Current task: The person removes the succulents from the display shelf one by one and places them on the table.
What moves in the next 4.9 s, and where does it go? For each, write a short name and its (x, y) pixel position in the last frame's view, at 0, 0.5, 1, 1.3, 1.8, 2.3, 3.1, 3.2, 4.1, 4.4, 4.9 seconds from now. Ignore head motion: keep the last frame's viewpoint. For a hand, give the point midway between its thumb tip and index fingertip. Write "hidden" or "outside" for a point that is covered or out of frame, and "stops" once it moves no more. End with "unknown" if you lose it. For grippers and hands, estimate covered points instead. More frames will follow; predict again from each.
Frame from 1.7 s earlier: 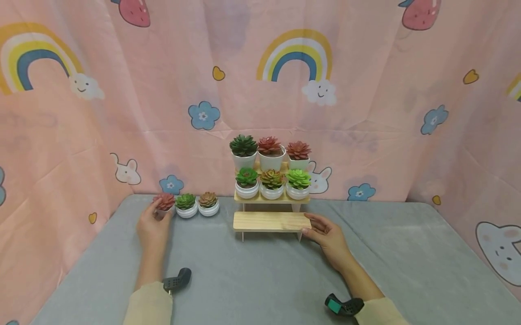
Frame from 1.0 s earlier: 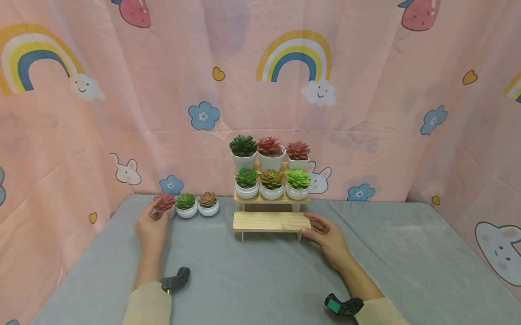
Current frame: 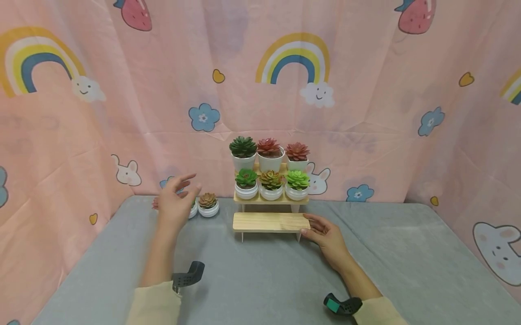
green succulent in round ribbed white pot: (247, 184) (247, 184) (247, 184) (247, 185) (248, 184) (247, 184) (222, 189) (217, 193) (208, 211) (207, 216) (206, 220)
left hand: (207, 179) (245, 178) (256, 181) (258, 183) (258, 184) (258, 184) (233, 192) (229, 196) (217, 214) (217, 218) (215, 223)

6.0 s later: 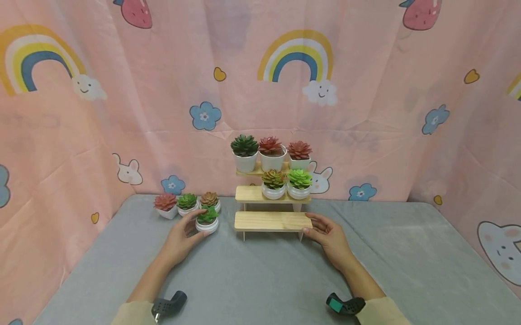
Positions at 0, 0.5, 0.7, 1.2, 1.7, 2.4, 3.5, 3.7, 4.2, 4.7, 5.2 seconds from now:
yellow-brown succulent in round ribbed white pot: (274, 184) (274, 184) (274, 184) (274, 184) (274, 184) (274, 184) (275, 185) (272, 185) (257, 184) (227, 191) (196, 201)
left hand: (215, 221) (215, 221) (214, 219) (218, 199) (258, 183) (283, 183) (286, 185) (283, 183) (268, 185) (240, 192) (206, 203)

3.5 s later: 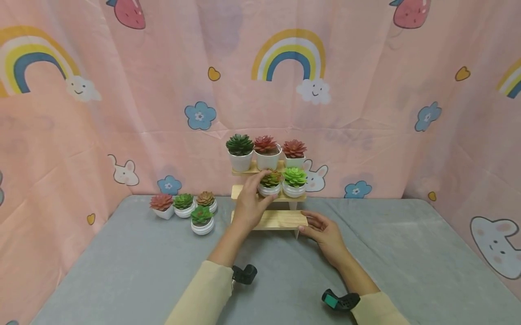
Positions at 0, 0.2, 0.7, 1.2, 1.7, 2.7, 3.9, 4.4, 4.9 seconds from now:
yellow-brown succulent in round ribbed white pot: (270, 183) (268, 183) (252, 183) (223, 190) (192, 200) (168, 211) (175, 224) stops
left hand: (281, 183) (278, 181) (263, 183) (235, 191) (202, 202) (180, 209) (185, 224) stops

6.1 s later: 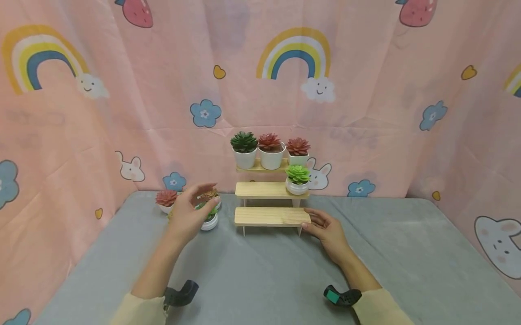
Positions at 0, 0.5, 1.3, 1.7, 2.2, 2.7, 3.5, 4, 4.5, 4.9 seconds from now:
lime green succulent in round white pot: (298, 180) (298, 180) (298, 180) (298, 180) (297, 180) (296, 181) (273, 184) (241, 183) (192, 183) (167, 181)
left hand: (226, 190) (274, 177) (304, 176) (310, 177) (310, 177) (307, 177) (282, 181) (250, 181) (202, 181) (176, 179)

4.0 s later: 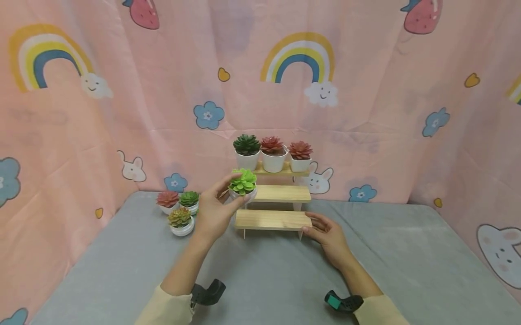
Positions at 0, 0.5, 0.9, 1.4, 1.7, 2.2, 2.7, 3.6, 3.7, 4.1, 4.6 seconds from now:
lime green succulent in round white pot: (243, 186) (194, 184) (169, 182) (159, 190) (154, 199) (151, 208) (156, 218) stops
left hand: (252, 184) (204, 183) (178, 180) (168, 187) (164, 196) (159, 204) (164, 215) (165, 218) (164, 218) (165, 219) (165, 202)

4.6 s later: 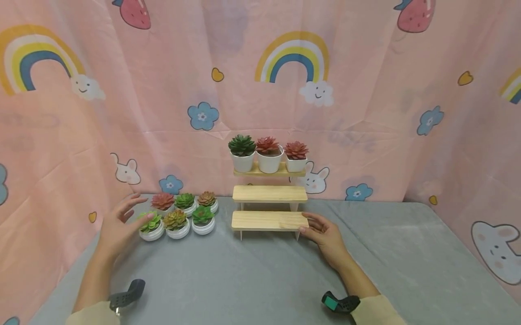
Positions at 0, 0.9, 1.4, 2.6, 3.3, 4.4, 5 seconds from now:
dark green succulent in tall white pot: (243, 153) (243, 153) (243, 153) (233, 153) (173, 197) (158, 239) (137, 238)
left hand: (160, 204) (226, 155) (248, 146) (242, 153) (181, 198) (165, 238) (145, 238)

